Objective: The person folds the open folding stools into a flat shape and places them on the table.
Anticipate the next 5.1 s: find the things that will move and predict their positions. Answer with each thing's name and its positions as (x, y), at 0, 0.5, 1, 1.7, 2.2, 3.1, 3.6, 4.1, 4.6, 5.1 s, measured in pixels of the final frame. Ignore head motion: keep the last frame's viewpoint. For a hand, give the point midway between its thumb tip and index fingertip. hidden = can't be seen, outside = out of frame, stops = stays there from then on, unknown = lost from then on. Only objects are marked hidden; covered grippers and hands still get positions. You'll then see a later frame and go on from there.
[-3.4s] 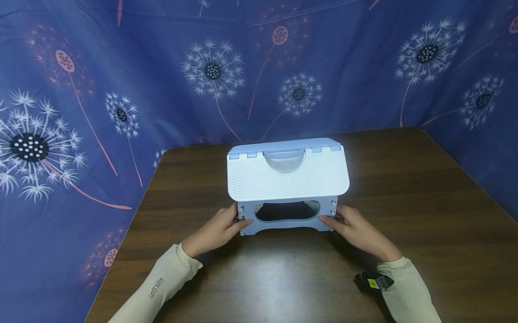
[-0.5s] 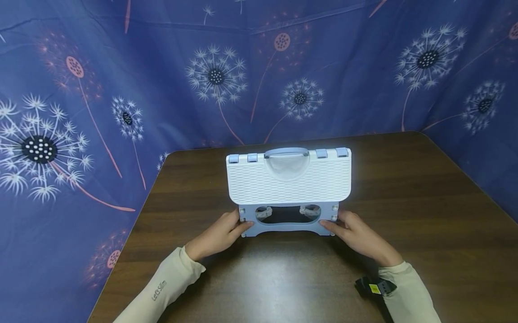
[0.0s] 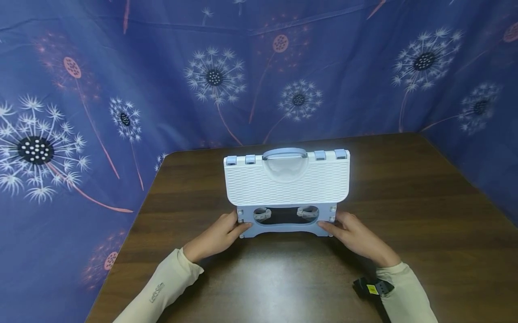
left hand: (258, 213) (256, 213) (257, 213) (258, 215) (259, 216) (247, 210) (248, 200) (248, 202) (255, 203) (251, 200)
right hand: (323, 217) (323, 219) (323, 219) (323, 218) (323, 216) (327, 205) (323, 200) (321, 200) (324, 203) (324, 203)

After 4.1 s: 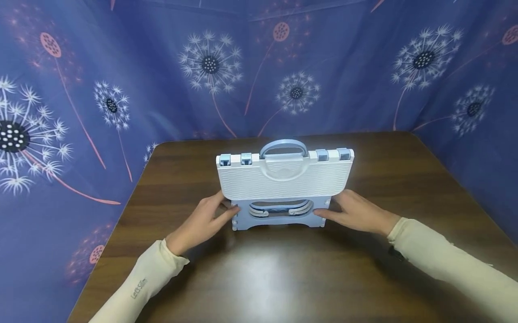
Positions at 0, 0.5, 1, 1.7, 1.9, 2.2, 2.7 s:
blue and white folding stool: (283, 188) (283, 189) (282, 185) (278, 192) (278, 194) (279, 199) (281, 211)
left hand: (245, 199) (251, 200) (247, 196) (242, 207) (242, 209) (247, 210) (249, 221)
right hand: (319, 198) (322, 200) (321, 201) (317, 208) (317, 210) (319, 216) (322, 225)

